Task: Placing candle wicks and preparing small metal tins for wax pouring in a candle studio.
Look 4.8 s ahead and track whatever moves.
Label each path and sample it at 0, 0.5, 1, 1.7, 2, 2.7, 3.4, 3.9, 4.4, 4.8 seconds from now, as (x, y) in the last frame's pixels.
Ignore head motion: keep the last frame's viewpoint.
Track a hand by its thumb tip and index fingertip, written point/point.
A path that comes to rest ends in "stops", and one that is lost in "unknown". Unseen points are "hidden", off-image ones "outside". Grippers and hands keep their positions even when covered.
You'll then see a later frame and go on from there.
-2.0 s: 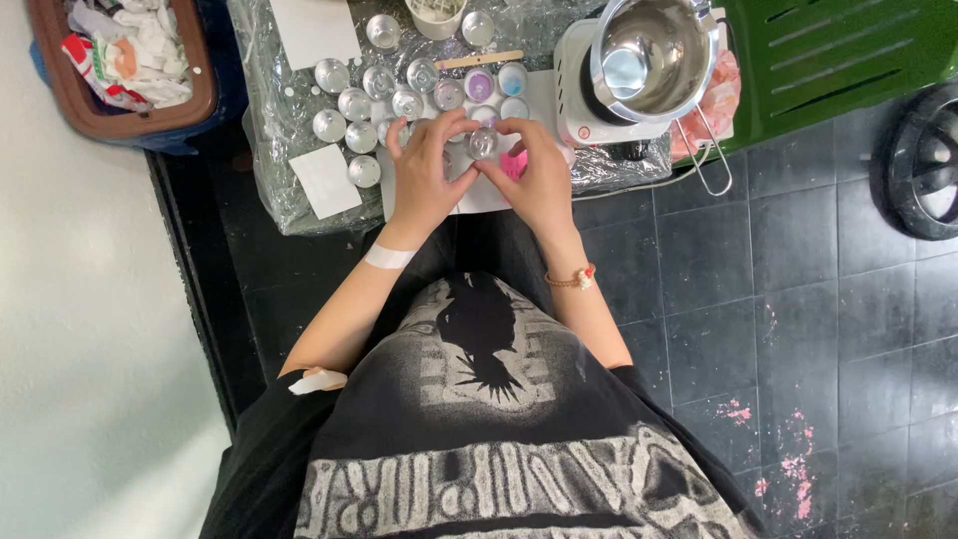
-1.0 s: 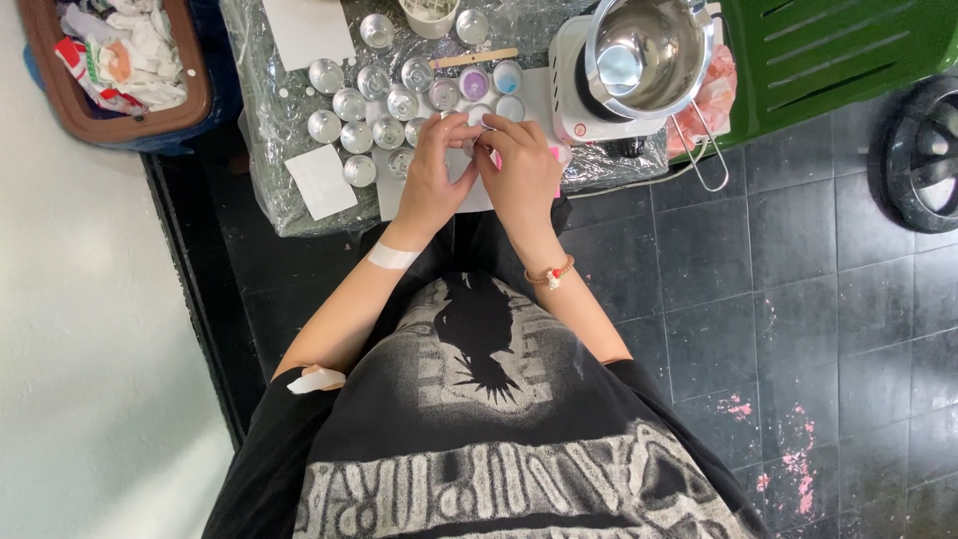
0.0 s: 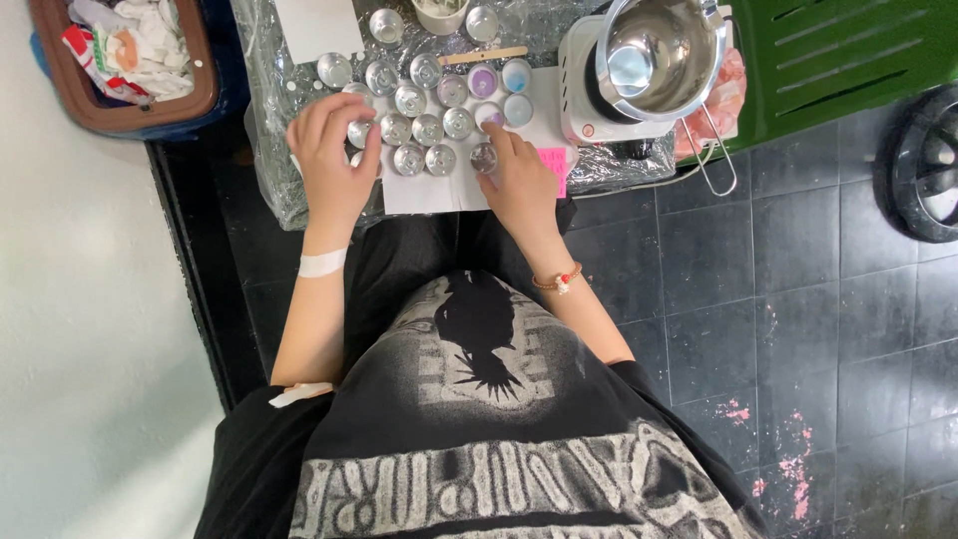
small silver tealight tin: (361, 174) (361, 174) (361, 174) (361, 174) (361, 174) (361, 174) (361, 174) (361, 174) (370, 174) (368, 150)
small white sticker sheet: (322, 183) (322, 183) (322, 183) (322, 183) (328, 190) (354, 134) (405, 119) (315, 180) stops
left hand: (378, 129)/(369, 121) (372, 169)/(350, 164) (382, 194)/(370, 188) (310, 170)/(297, 149) (323, 175)/(308, 165) (354, 117)/(345, 103) (405, 127)/(397, 98) (295, 154)/(294, 136) (372, 177)/(359, 153) (395, 160)/(374, 140)
right hand: (482, 179)/(487, 125) (490, 173)/(497, 136) (478, 167)/(487, 139) (473, 154)/(482, 128) (470, 153)/(478, 128) (384, 149)/(378, 129) (411, 123)/(414, 110) (467, 99)/(476, 94) (455, 119)/(463, 114) (441, 136)/(449, 128)

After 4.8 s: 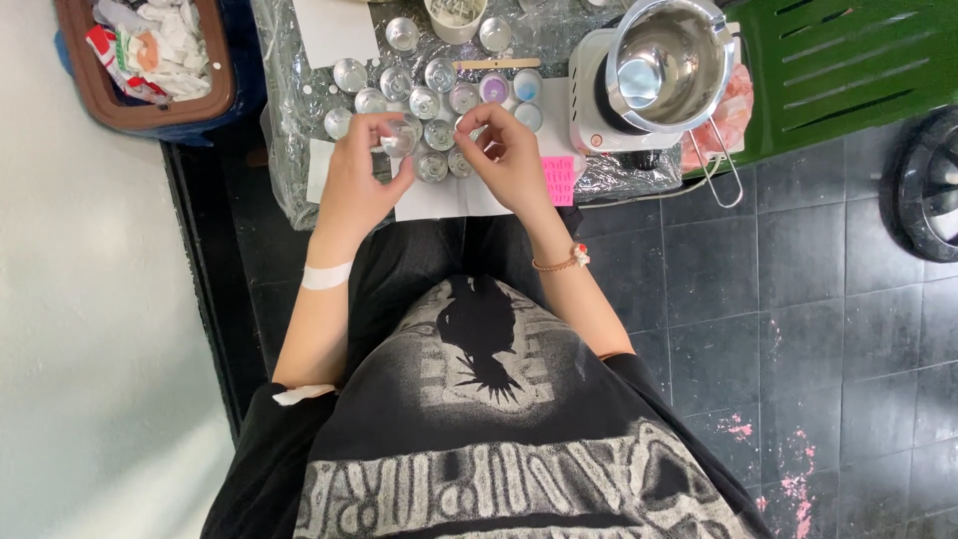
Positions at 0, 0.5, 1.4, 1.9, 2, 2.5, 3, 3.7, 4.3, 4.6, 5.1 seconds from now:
small silver tealight tin: (397, 139) (428, 144) (432, 146) (435, 145) (430, 144) (427, 143) (419, 144) (409, 139) (418, 143) (418, 141) (426, 149)
left hand: (410, 162)/(391, 142) (457, 132)/(453, 130) (461, 135)/(454, 130) (458, 134)/(455, 127) (455, 129)/(453, 125) (455, 132)/(450, 126) (457, 130)/(454, 119) (454, 133)/(457, 123) (459, 151)/(454, 139) stops

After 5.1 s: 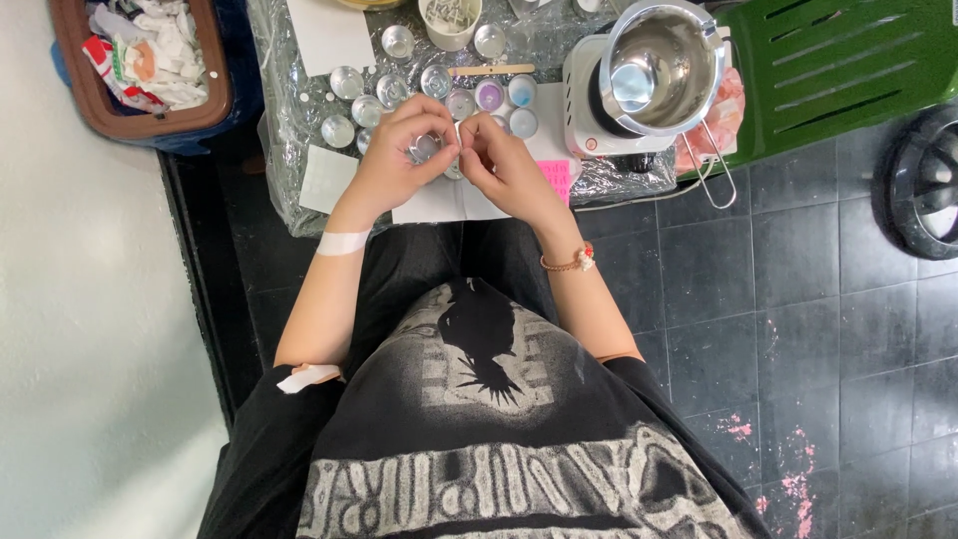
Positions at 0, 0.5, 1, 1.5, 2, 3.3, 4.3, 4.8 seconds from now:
small silver tealight tin: (424, 147) (433, 144) (380, 105) (413, 98) (451, 90) (453, 102) (423, 94) (454, 80)
left hand: (456, 153)/(451, 142) (463, 142)/(454, 139) (404, 88)/(402, 91) (412, 41)/(413, 40) (459, 114)/(447, 39) (444, 107)/(440, 78) (435, 120)/(412, 79) (464, 107)/(440, 64)
right hand: (461, 153)/(467, 147) (467, 146)/(472, 144) (494, 127)/(497, 127) (489, 133)/(495, 128) (479, 111)/(485, 107) (462, 104)/(465, 86) (468, 14)/outside (503, 19)/(510, 6)

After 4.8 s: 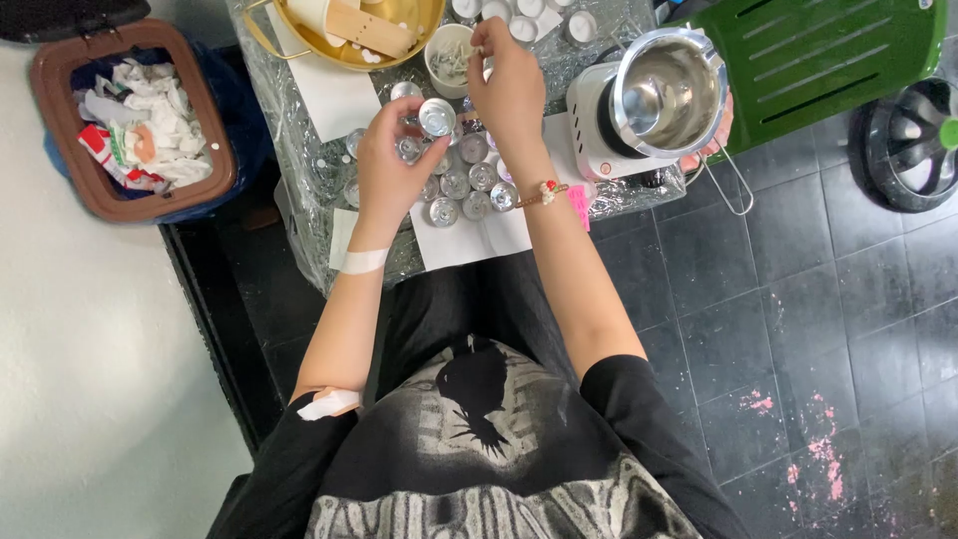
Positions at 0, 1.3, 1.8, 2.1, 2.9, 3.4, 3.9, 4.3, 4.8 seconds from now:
small silver tealight tin: (436, 118) (424, 97) (422, 95) (421, 120) (431, 126) (441, 139) (439, 136) (438, 130) (436, 122)
short candle wick with metal base: (482, 63) (422, 84) (417, 84) hidden hidden (442, 126) (443, 123) (436, 120) (435, 110)
left hand: (448, 142)/(420, 105) (440, 114)/(413, 75) (438, 119)/(410, 83) (444, 135)/(421, 95) (452, 148)/(432, 109) (459, 154)/(440, 118) (456, 154)/(441, 118) (456, 148)/(434, 110) (449, 146)/(428, 108)
right hand: (473, 54)/(479, 41) (427, 91)/(427, 81) (422, 83)/(425, 75) (435, 104)/(434, 96) (440, 118)/(442, 109) (449, 128)/(449, 117) (447, 129)/(450, 118) (445, 118)/(443, 109) (442, 113)/(439, 107)

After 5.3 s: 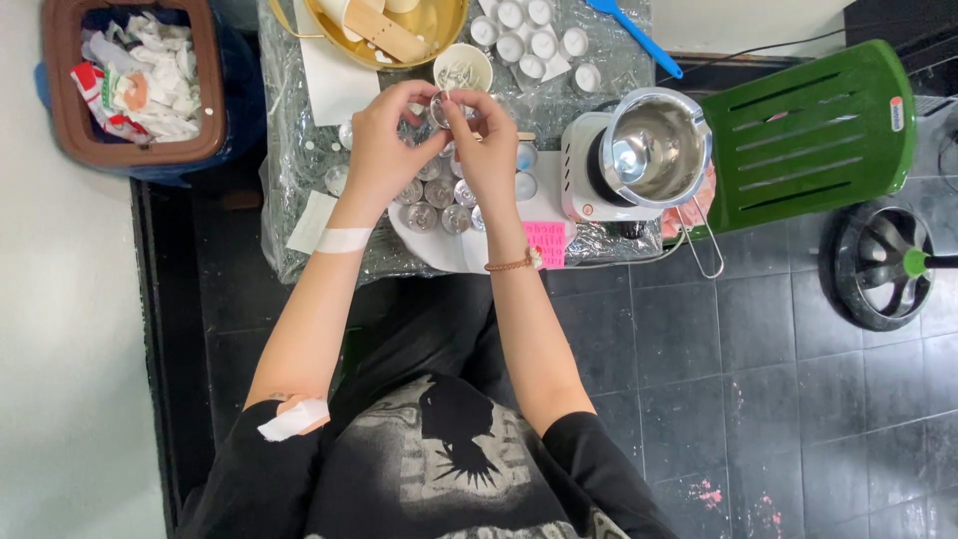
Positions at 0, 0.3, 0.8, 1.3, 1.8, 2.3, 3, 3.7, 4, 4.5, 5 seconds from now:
small silver tealight tin: (440, 111) (441, 110) (445, 109) (446, 98) (451, 85) (452, 82) (447, 85) (444, 102) (445, 144) (509, 189) (528, 221)
short candle wick with metal base: (442, 99) (442, 99) (446, 97) (456, 80) (454, 78) (453, 76) (449, 75) hidden hidden hidden hidden
left hand: (448, 133)/(434, 91) (448, 134)/(435, 93) (452, 133)/(439, 91) (450, 121)/(435, 73) (455, 111)/(447, 63) (455, 110)/(446, 65) (455, 107)/(447, 64) (459, 119)/(441, 79) (448, 165)/(427, 129) (452, 203)/(434, 155) (492, 254)/(497, 231)
right hand: (446, 104)/(446, 97) (446, 104)/(446, 100) (450, 106)/(451, 98) (465, 82)/(466, 72) (462, 79)/(465, 69) (455, 84)/(459, 75) (458, 89)/(461, 79) (453, 100)/(461, 85) (486, 149)/(489, 131) (512, 214)/(516, 204) (525, 240)/(533, 235)

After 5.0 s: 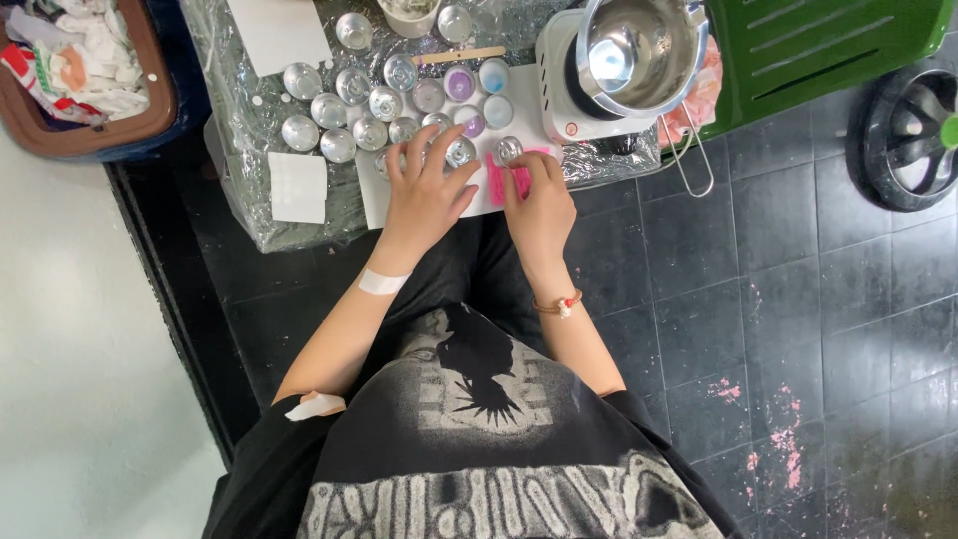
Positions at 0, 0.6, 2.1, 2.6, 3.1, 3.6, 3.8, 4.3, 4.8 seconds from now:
small silver tealight tin: (507, 151) (501, 144) (461, 185) (461, 186) (458, 186) (457, 186) (460, 186) (456, 184) hidden
left hand: (474, 192)/(475, 166) (482, 193)/(481, 179) (304, 150)/(297, 142) (307, 145)/(293, 131) (309, 144)/(295, 132) (310, 147)/(294, 131) (311, 146)/(295, 131) (311, 146)/(290, 128) (333, 161)/(305, 127)
right hand: (506, 173)/(514, 166) (503, 164)/(508, 154) (476, 188)/(478, 174) (479, 197)/(480, 187) (481, 197)/(481, 188) (479, 199)/(479, 190) (477, 201)/(477, 192) (466, 200)/(466, 189) (460, 197)/(460, 186)

